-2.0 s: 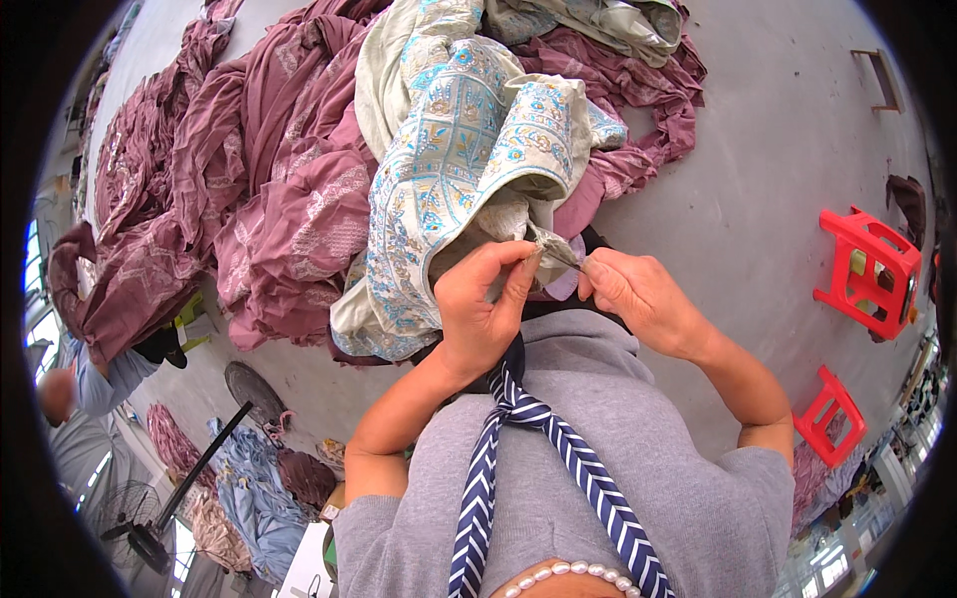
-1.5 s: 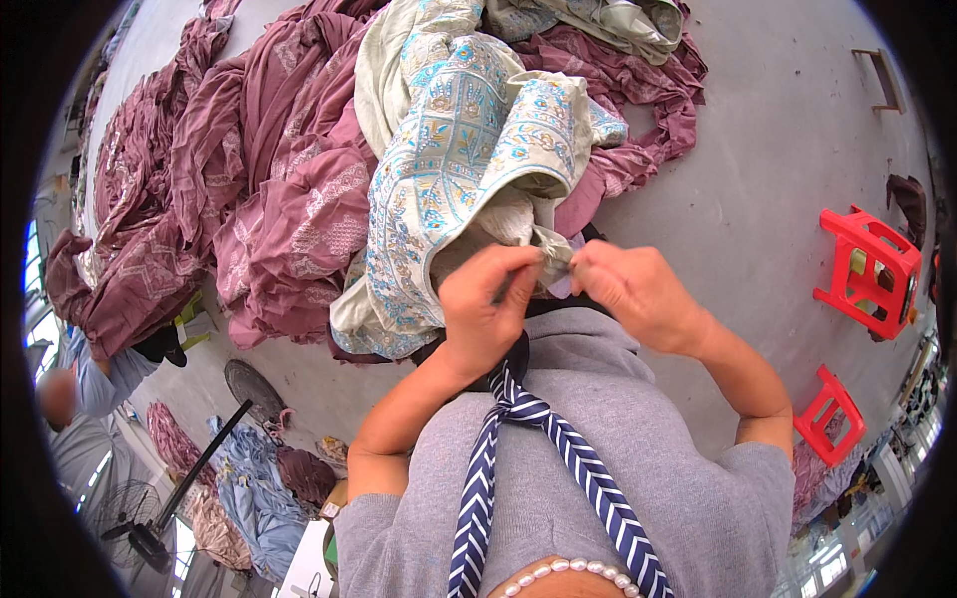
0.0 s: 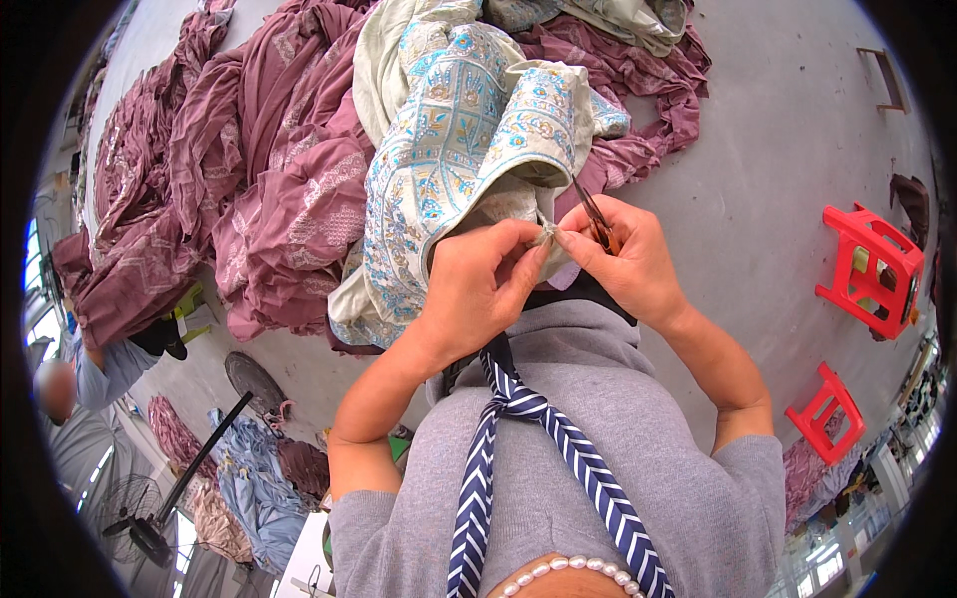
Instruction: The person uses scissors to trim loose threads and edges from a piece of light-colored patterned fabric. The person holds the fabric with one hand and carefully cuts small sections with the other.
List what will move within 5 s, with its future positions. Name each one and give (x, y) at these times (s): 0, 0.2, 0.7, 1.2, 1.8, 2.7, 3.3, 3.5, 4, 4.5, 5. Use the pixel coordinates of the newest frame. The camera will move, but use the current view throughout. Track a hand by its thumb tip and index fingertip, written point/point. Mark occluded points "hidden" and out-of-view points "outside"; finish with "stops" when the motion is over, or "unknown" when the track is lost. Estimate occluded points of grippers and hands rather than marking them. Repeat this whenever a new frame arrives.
thread snips with orange handles: (597, 220) (601, 219) (596, 263) (592, 263) (580, 249) (602, 235) (604, 229) (606, 215) (594, 267) stops
right hand: (562, 237)/(564, 238) (564, 237)/(566, 240) (617, 239)/(592, 293) (605, 242)/(588, 297) (589, 253)/(598, 273) (570, 240)/(575, 237) (568, 238)/(570, 240) (571, 227)/(571, 230) (607, 244)/(592, 301) stops

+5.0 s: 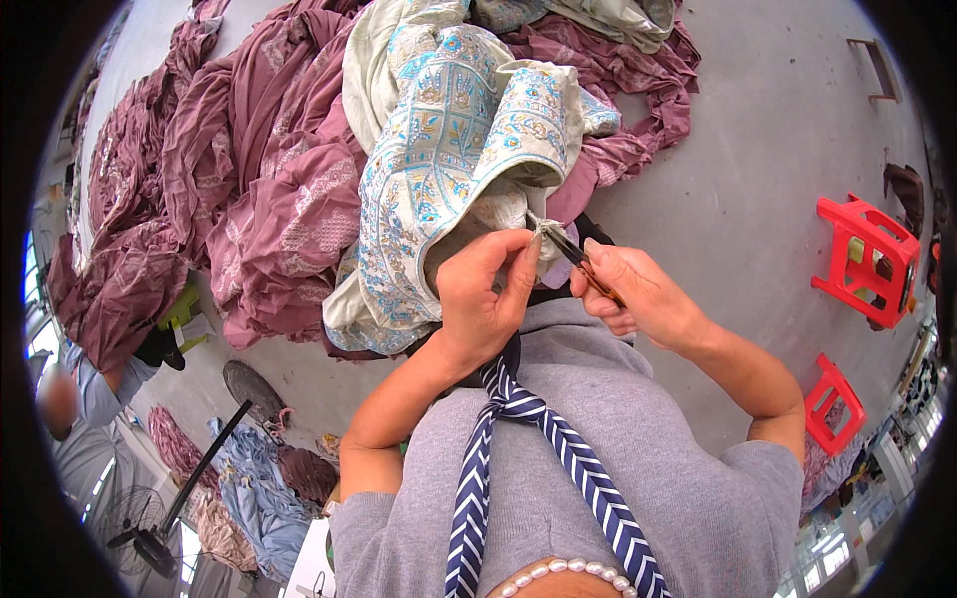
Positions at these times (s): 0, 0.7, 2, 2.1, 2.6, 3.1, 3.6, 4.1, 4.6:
thread snips with orange handles: (583, 263) (570, 251) (582, 244) (574, 254) (588, 205) (595, 205) (582, 264) stops
right hand: (595, 241)/(581, 298) (577, 249)/(575, 288) (558, 254)/(566, 241) (559, 258)/(564, 243) (551, 230)/(555, 240) (566, 223)/(566, 235) (593, 238)/(580, 298) stops

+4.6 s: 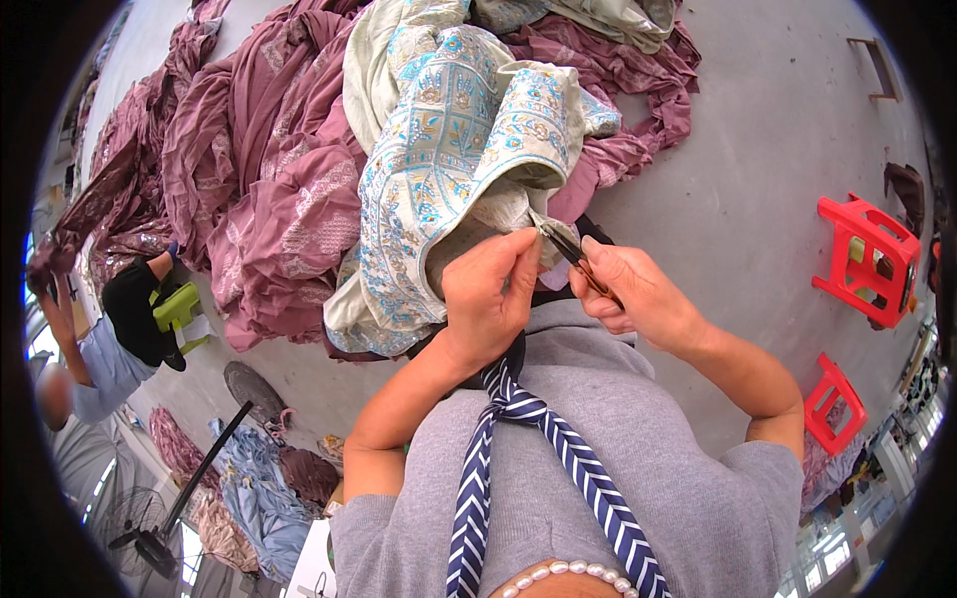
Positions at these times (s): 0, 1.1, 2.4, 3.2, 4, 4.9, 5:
pale green fabric with blue pattern: (456, 142) (457, 142) (455, 146) (463, 142) (462, 137) (437, 136) (434, 137)
thread snips with orange handles: (582, 263) (580, 260) (581, 214) (578, 220) (534, 297) (500, 190) (499, 190)
left hand: (537, 250)/(535, 237) (533, 249)/(531, 236) (529, 252)/(531, 244) (483, 222)/(498, 230) (440, 218)/(458, 218) (376, 229)/(405, 201) (390, 230)/(406, 201)
right hand: (590, 242)/(586, 296) (588, 239)/(586, 296) (548, 235)/(552, 239) (545, 242)/(540, 241) (519, 302)/(511, 283) (464, 224)/(459, 220) (463, 224)/(459, 222)

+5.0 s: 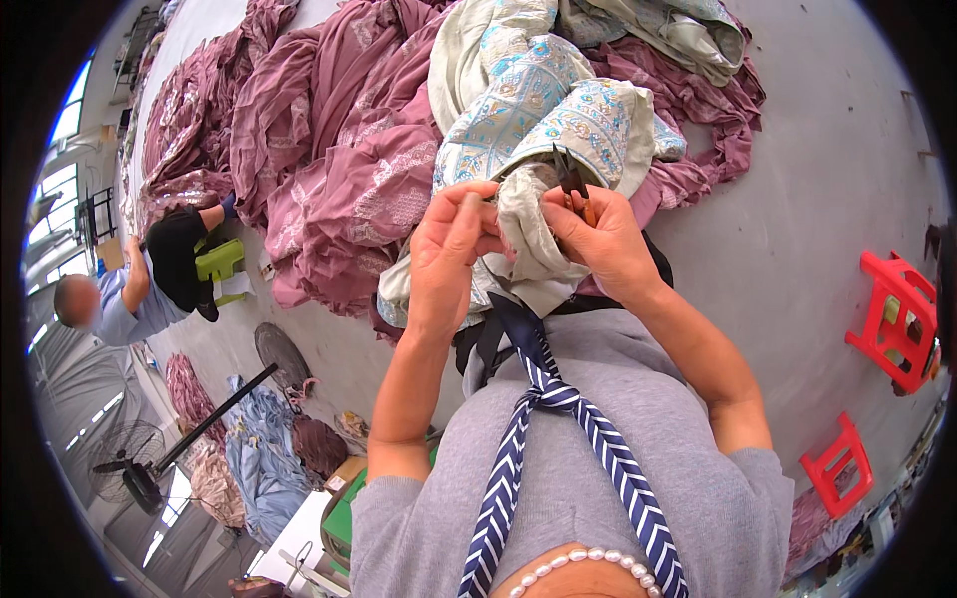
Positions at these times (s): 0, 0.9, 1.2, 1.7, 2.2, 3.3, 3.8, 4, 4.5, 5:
pale green fabric with blue pattern: (523, 132) (527, 125) (527, 124) (613, 63) (594, 54) (609, 58) (559, 115) (563, 113) (564, 117) (519, 100)
thread snips with orange handles: (576, 190) (618, 172) (623, 176) (589, 188) (572, 191) hidden (657, 205) (653, 236) (573, 299) (587, 253)
left hand: (471, 208)/(489, 185) (487, 226)/(494, 188) (526, 230)/(526, 210) (529, 211)/(524, 218) (539, 194)/(533, 208) (538, 207)/(522, 229) (600, 239)/(596, 228) (601, 235)/(595, 226) (572, 195)/(552, 185) (460, 179)/(466, 179)
right hand: (539, 215)/(534, 213) (587, 203)/(584, 209) (587, 208)/(582, 218) (566, 209)/(566, 211) (548, 204)/(548, 205) (588, 246)/(593, 240) (629, 224)/(628, 229) (627, 246)/(633, 240) (583, 286)/(590, 274) (555, 251)/(560, 233)

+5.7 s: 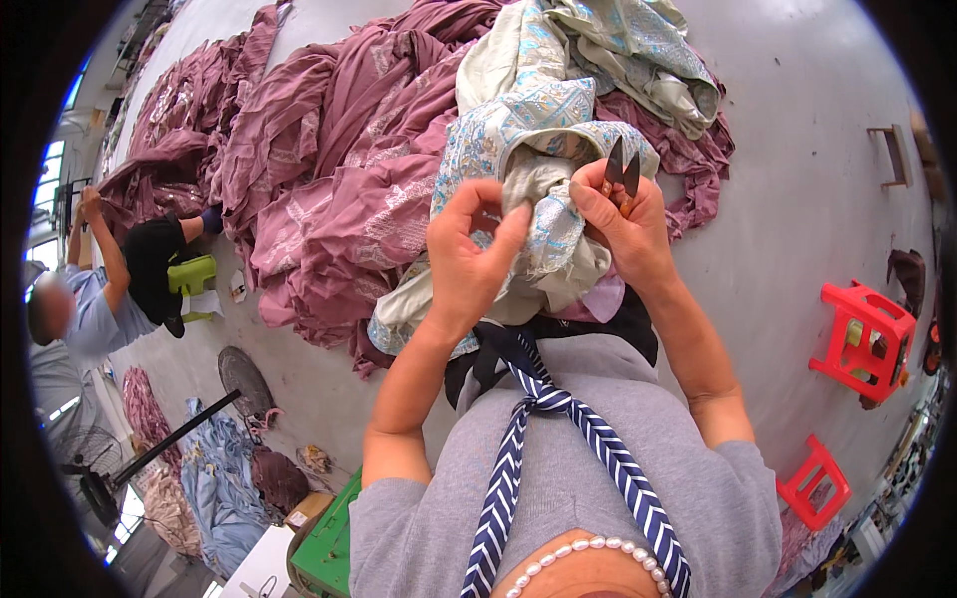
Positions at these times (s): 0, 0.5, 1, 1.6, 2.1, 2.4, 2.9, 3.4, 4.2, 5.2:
pale green fabric with blue pattern: (531, 129) (526, 115) (537, 128) (548, 142) (557, 150) (556, 149) (567, 148) stops
thread snips with orange handles: (621, 179) (585, 129) (611, 213) (680, 230) (655, 217) (660, 217) (656, 270) (648, 268) (645, 249) (648, 265)
left hand: (521, 211)/(513, 204) (529, 231)/(535, 204) (537, 214)/(538, 186) (571, 224)/(568, 216) (585, 232)/(582, 232) (589, 235)/(589, 234) (611, 234)/(608, 235) (609, 237)/(605, 234) (612, 250)/(610, 245) (609, 242)/(611, 232)
right hand: (573, 191)/(571, 196) (547, 150)/(549, 161) (566, 222)/(572, 218) (626, 217)/(640, 206) (622, 239)/(616, 234) (626, 238)/(622, 233) (679, 252)/(640, 293) (664, 250)/(632, 293) (663, 240)/(637, 279) (663, 251)/(637, 296)

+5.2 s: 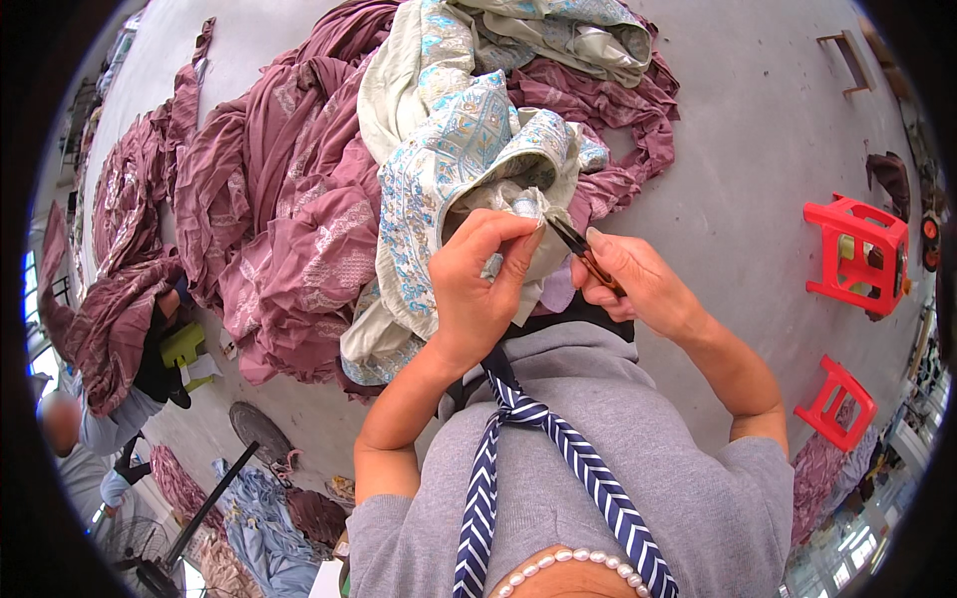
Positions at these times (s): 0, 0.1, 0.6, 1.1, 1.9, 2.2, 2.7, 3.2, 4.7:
thread snips with orange handles: (583, 251) (583, 251) (583, 252) (583, 252) (576, 225) (570, 238) (586, 257) (599, 208) (580, 237)
left hand: (532, 238)/(532, 227) (536, 241)/(535, 230) (534, 241)/(532, 228) (537, 245)/(540, 232) (535, 246)/(531, 234) (535, 251)/(532, 233) (529, 259)/(529, 252) (541, 247)/(547, 244) (548, 242)/(549, 233)
right hand: (596, 233)/(581, 286) (594, 232)/(581, 284) (596, 230)/(582, 287) (592, 234)/(587, 289) (557, 237)/(561, 225) (559, 254)/(563, 237) (556, 252)/(571, 251) (578, 223)/(579, 239) (596, 242)/(607, 269)

